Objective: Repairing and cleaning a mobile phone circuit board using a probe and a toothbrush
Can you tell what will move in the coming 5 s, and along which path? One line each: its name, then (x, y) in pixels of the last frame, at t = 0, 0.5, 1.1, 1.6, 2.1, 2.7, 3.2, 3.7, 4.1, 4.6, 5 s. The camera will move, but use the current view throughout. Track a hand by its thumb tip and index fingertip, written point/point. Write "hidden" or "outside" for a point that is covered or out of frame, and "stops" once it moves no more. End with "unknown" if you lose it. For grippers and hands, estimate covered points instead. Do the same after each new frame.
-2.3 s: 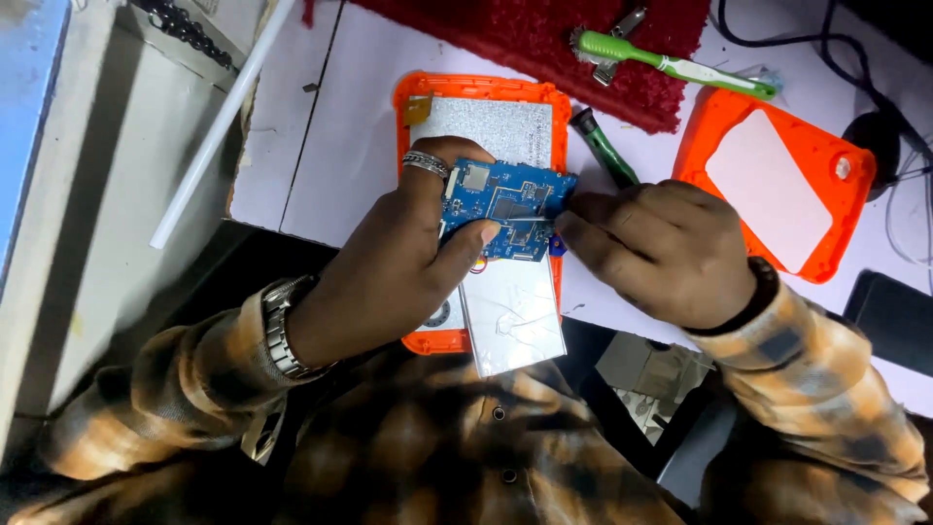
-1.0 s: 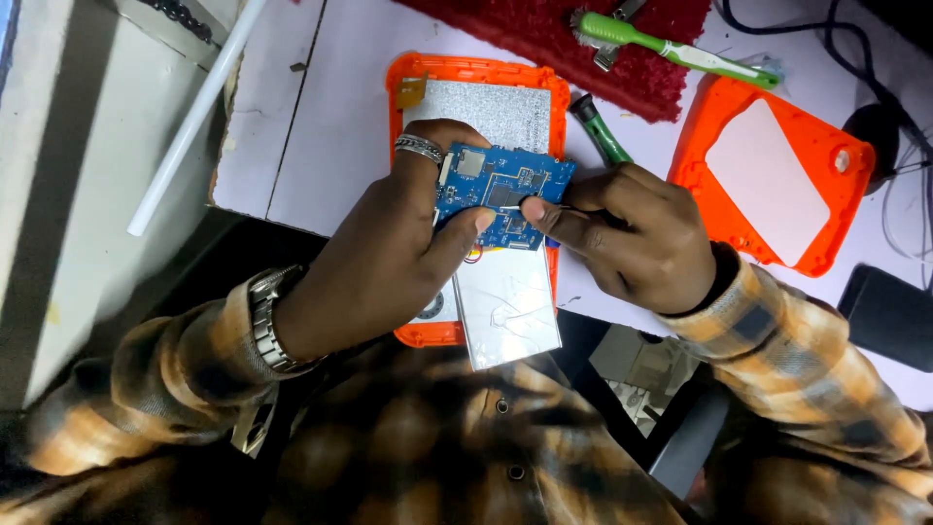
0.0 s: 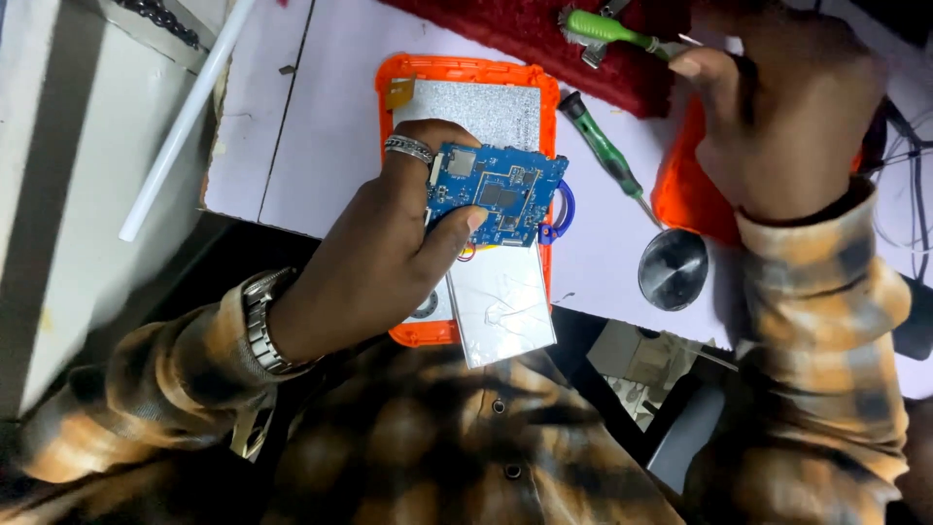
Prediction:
thin black metal probe: (714, 48) (673, 121) (623, 208) (725, 113) (662, 155) (581, 208) (567, 205) (564, 209) (564, 208) (566, 204) (561, 193)
green and white toothbrush: (663, 48) (703, 106) (570, 195) (677, 67) (637, 65) stops
right hand: (667, 74)/(694, 23) (676, 91)/(685, 83) (598, 181)/(602, 192) (682, 81)/(695, 82) (643, 204)/(641, 201) (596, 215)/(586, 213) (565, 218)/(534, 201) (554, 223)/(528, 204) (552, 221)/(527, 203) (552, 218)/(529, 200) (579, 201)/(546, 182)

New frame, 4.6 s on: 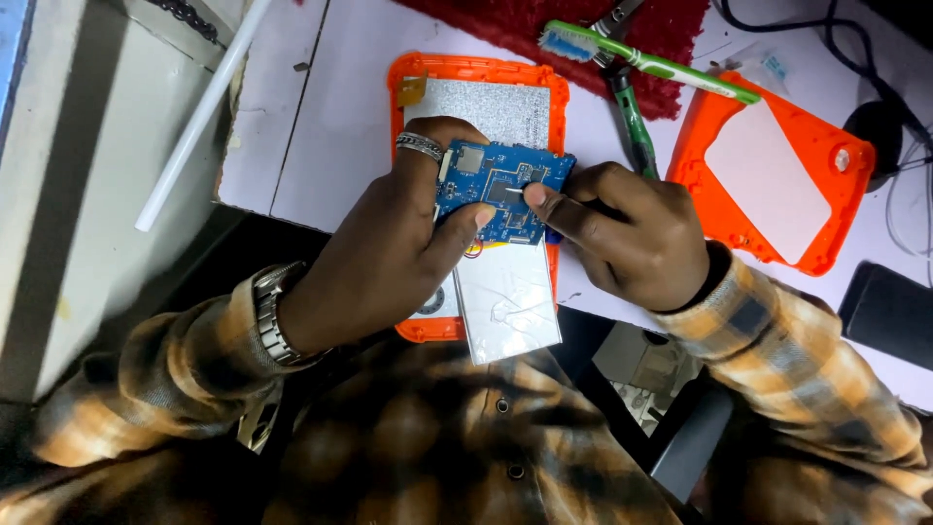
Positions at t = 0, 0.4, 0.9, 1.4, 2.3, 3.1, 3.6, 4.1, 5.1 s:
thin black metal probe: (574, 200) (570, 188) (637, 164) (708, 83) (581, 86) (580, 89) stops
right hand: (560, 214)/(538, 195) (588, 197)/(556, 177) (644, 163)/(670, 65) (623, 110)/(562, 124) (541, 124)/(519, 166) (538, 131)/(520, 172) (537, 133)/(514, 169) (540, 133)/(512, 166) (547, 130)/(518, 162)

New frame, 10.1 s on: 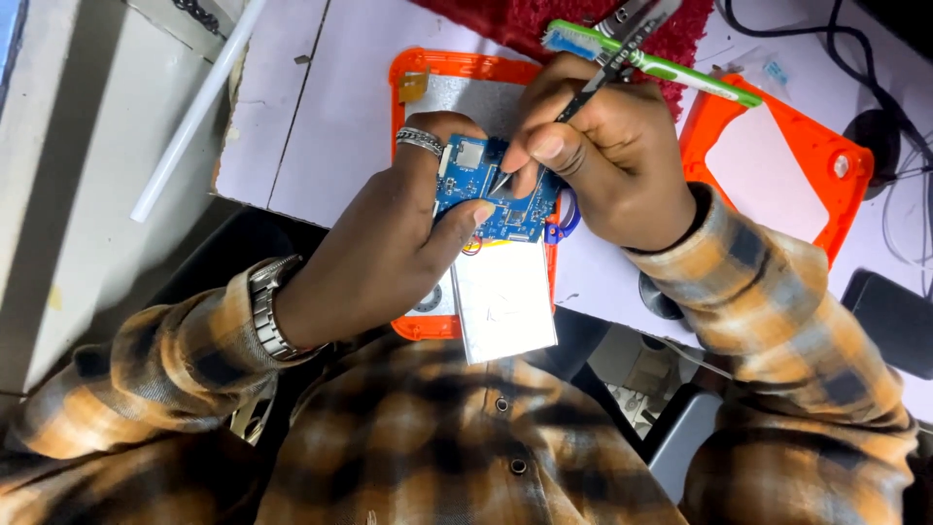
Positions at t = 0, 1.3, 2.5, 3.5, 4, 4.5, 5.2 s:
thin black metal probe: (580, 96) (578, 95) hidden (631, 203) (659, 122) (660, 119) (657, 139)
right hand: (535, 133)/(509, 164) (532, 133)/(506, 162) (602, 195)/(554, 156) (569, 304)/(541, 234) (764, 95)/(614, 52) (793, 77)/(634, 61) (777, 87)/(598, 121)

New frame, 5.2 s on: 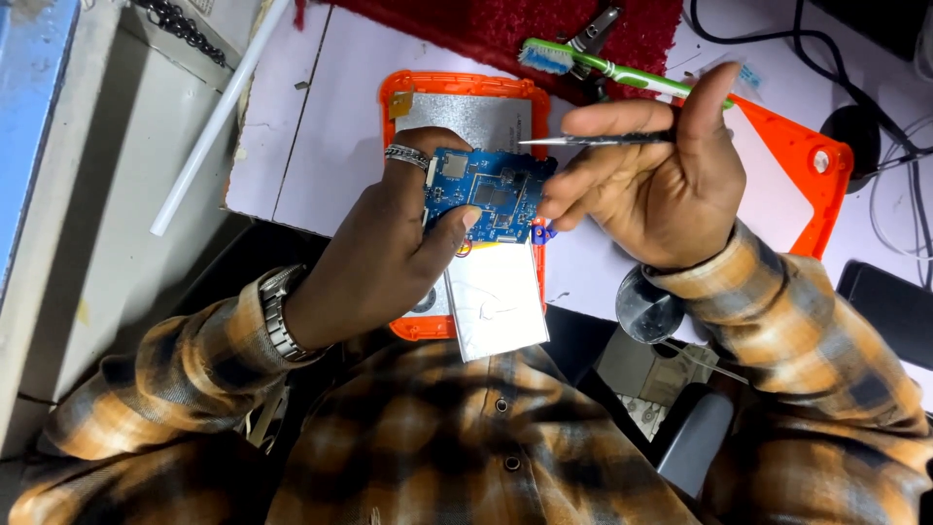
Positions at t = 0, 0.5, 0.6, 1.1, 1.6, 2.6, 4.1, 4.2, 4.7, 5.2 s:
thin black metal probe: (620, 139) (634, 123) (603, 109) (578, 93) (552, 96) (632, 132) (617, 174) (618, 170) (604, 184) (612, 174)
left hand: (471, 212)/(461, 161) (469, 209)/(461, 159) (470, 209)/(461, 157) (473, 207)/(463, 160) (475, 206)/(463, 157) (469, 208)/(461, 146) (472, 203)/(441, 101) (471, 205)/(441, 103) (469, 206)/(447, 112) (470, 206)/(447, 110)
right hand: (724, 86)/(564, 124) (592, 153)/(571, 157) (571, 138)/(555, 137) (530, 124)/(547, 106) (515, 121)/(533, 109) (571, 167)/(576, 150) (537, 187)/(547, 176) stops

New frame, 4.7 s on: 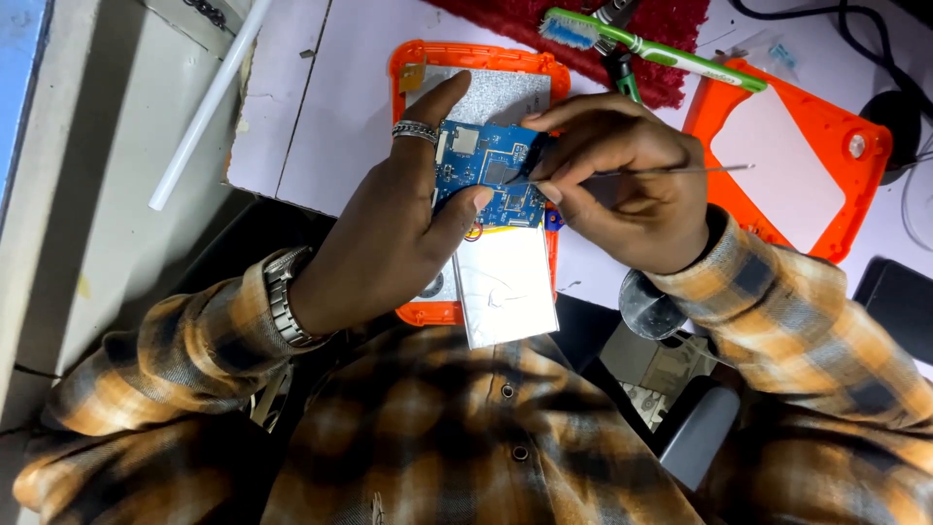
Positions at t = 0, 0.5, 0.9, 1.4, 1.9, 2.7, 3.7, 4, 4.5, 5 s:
thin black metal probe: (630, 172) (640, 162) (638, 160) (639, 166) (637, 166) (636, 166) (659, 148) (661, 157) (615, 194) (620, 215)
left hand: (484, 192)/(464, 91) (486, 192)/(464, 88) (486, 193)/(466, 90) (485, 190)/(470, 97) (487, 190)/(473, 103) (487, 191)/(475, 103) (489, 191)/(475, 105) (489, 192)/(475, 109) stops
right hand: (550, 182)/(566, 174) (555, 177)/(570, 170) (553, 177)/(569, 166) (551, 179)/(571, 169) (552, 177)/(572, 168) (552, 177)/(570, 167) (564, 165)/(582, 156) (566, 162)/(589, 159) (580, 190)/(580, 190) (564, 186)/(578, 195)

